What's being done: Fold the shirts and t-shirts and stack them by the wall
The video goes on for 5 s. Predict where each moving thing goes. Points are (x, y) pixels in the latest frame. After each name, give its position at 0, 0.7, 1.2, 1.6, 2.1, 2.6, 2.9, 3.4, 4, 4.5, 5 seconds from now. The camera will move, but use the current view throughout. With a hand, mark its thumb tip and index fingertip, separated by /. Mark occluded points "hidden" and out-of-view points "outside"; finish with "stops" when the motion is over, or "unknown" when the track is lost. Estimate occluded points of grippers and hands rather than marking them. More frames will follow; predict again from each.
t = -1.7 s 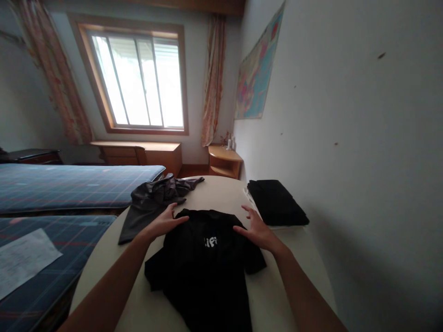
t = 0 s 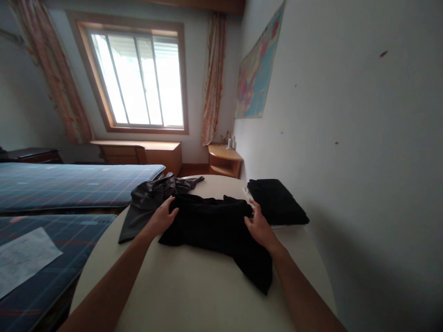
black t-shirt with LIFE print: (213, 229) (210, 215) (212, 217) (211, 212) (211, 216) (211, 216) (208, 217) (204, 261) (205, 264) (202, 262) (205, 259)
left hand: (177, 207)/(175, 198) (177, 201)/(175, 198) (183, 214)/(182, 197) (181, 203)/(179, 194) (173, 197)/(170, 195) (180, 218)/(178, 198) (169, 208)/(167, 196) (138, 277)/(158, 250) (186, 311)/(196, 263) (194, 217)/(195, 208) (182, 210)/(181, 199)
right hand: (247, 216)/(249, 201) (239, 221)/(236, 221) (229, 247)/(230, 235) (241, 217)/(238, 215) (249, 207)/(247, 203) (250, 222)/(240, 212) (246, 219)/(240, 217) outside (235, 328)/(222, 272) (225, 257)/(220, 239) (221, 242)/(222, 225)

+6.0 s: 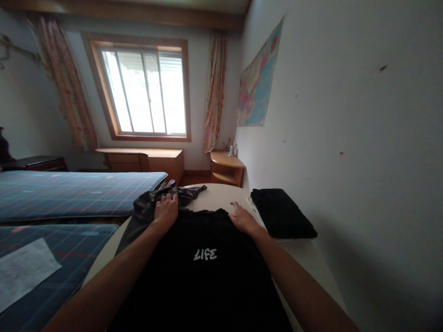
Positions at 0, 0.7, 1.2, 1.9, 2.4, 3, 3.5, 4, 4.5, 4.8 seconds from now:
left hand: (178, 208)/(178, 202) (199, 237)/(192, 221) (195, 221)/(189, 212) (161, 206)/(162, 206) (213, 236)/(210, 225) (216, 242)/(215, 226) (219, 245)/(220, 229) (215, 235)/(219, 226) (220, 243)/(223, 234) (222, 244)/(218, 229)
right hand: (232, 214)/(233, 204) (250, 204)/(243, 204) (221, 221)/(224, 215) (212, 227)/(216, 219) (229, 223)/(229, 216) (250, 211)/(247, 210) (233, 209)/(233, 199) (235, 244)/(234, 233) (241, 246)/(246, 254) (236, 236)/(233, 230)

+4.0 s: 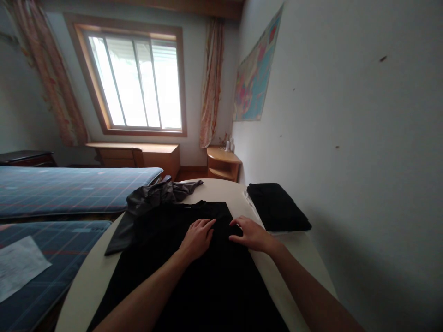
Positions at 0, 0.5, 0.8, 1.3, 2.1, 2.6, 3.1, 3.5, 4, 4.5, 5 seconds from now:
black t-shirt with LIFE print: (194, 272) (195, 274) (193, 274) (192, 270) (206, 266) (202, 271) (202, 276) (202, 280) (202, 280) (198, 276) (196, 280)
left hand: (211, 229)/(215, 220) (216, 237)/(218, 228) (217, 238)/(214, 223) (213, 234)/(212, 225) (196, 218)/(193, 208) (220, 230)/(220, 214) (227, 241)/(229, 228) (227, 241)/(229, 228) (226, 240)/(228, 228) (223, 227)/(226, 216) (226, 228)/(226, 219)
right hand: (231, 237)/(230, 227) (236, 239)/(241, 246) (232, 229)/(229, 223) (209, 216)/(211, 208) (225, 216)/(229, 210) (229, 220)/(230, 213) (255, 232)/(251, 224) (253, 234)/(254, 231) (249, 231)/(249, 225) (239, 242)/(233, 228) (247, 259)/(246, 257)

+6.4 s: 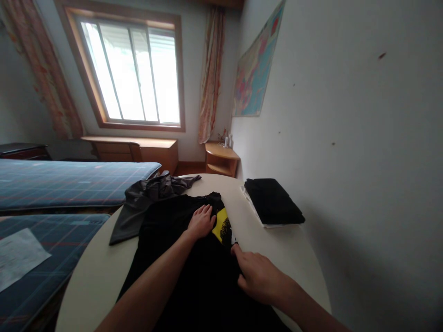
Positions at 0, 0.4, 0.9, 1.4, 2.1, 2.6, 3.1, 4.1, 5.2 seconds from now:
black t-shirt with LIFE print: (194, 266) (193, 260) (197, 256) (198, 264) (195, 269) (195, 267) (194, 258) (191, 246) (190, 257)
left hand: (215, 216)/(213, 208) (208, 206)/(206, 200) (205, 199)/(204, 195) (206, 218)/(210, 216) (201, 211)/(203, 212) (208, 218)/(208, 211) (242, 304)/(253, 288) (232, 289)/(244, 269) (261, 321)/(265, 312)
right hand: (245, 276)/(232, 254) (240, 259)/(228, 238) (239, 239)/(226, 229) (245, 244)/(238, 239) (241, 307)/(234, 292) (250, 295)/(249, 289) (251, 253)/(249, 254) (220, 216)/(217, 209) (238, 232)/(233, 224)

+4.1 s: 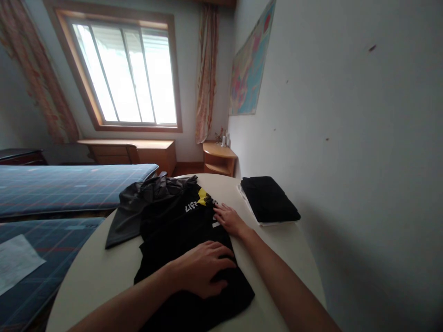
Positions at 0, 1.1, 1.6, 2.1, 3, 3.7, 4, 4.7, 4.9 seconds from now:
black t-shirt with LIFE print: (186, 247) (184, 258) (187, 256) (191, 261) (195, 259) (191, 246) (189, 247) (201, 247) (202, 250)
left hand: (226, 290)/(238, 269) (255, 322)/(259, 312) outside/(249, 291) (245, 331)/(265, 328) (226, 266)/(225, 237) (229, 269)/(226, 241) (230, 270)/(225, 240) (226, 254)/(228, 235) (179, 214)/(182, 210)
right hand: (215, 216)/(213, 209) (233, 232)/(228, 224) (224, 237)/(221, 238) (222, 241)/(216, 225) (226, 228)/(223, 220) (216, 196)/(217, 192) (211, 197)/(213, 192) (221, 202)/(226, 195) (219, 201)/(223, 196)

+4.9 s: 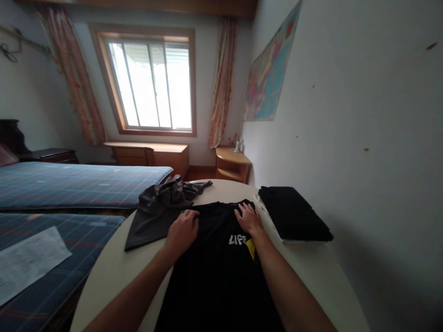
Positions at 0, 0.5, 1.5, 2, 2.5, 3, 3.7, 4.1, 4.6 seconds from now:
left hand: (197, 222)/(199, 218) (176, 221)/(176, 219) (195, 225)/(199, 211) (184, 210)/(181, 213) (175, 209)/(171, 199) (194, 222)/(193, 220) (181, 247)/(189, 245) (180, 248)/(187, 246) (185, 239)/(183, 243)
right hand: (236, 210)/(239, 205) (229, 214)/(228, 211) (203, 223)/(200, 216) (206, 221)/(205, 208) (196, 236)/(197, 221) (207, 218)/(206, 216) (209, 213)/(210, 217) (194, 208)/(198, 211) (196, 209)/(198, 203)

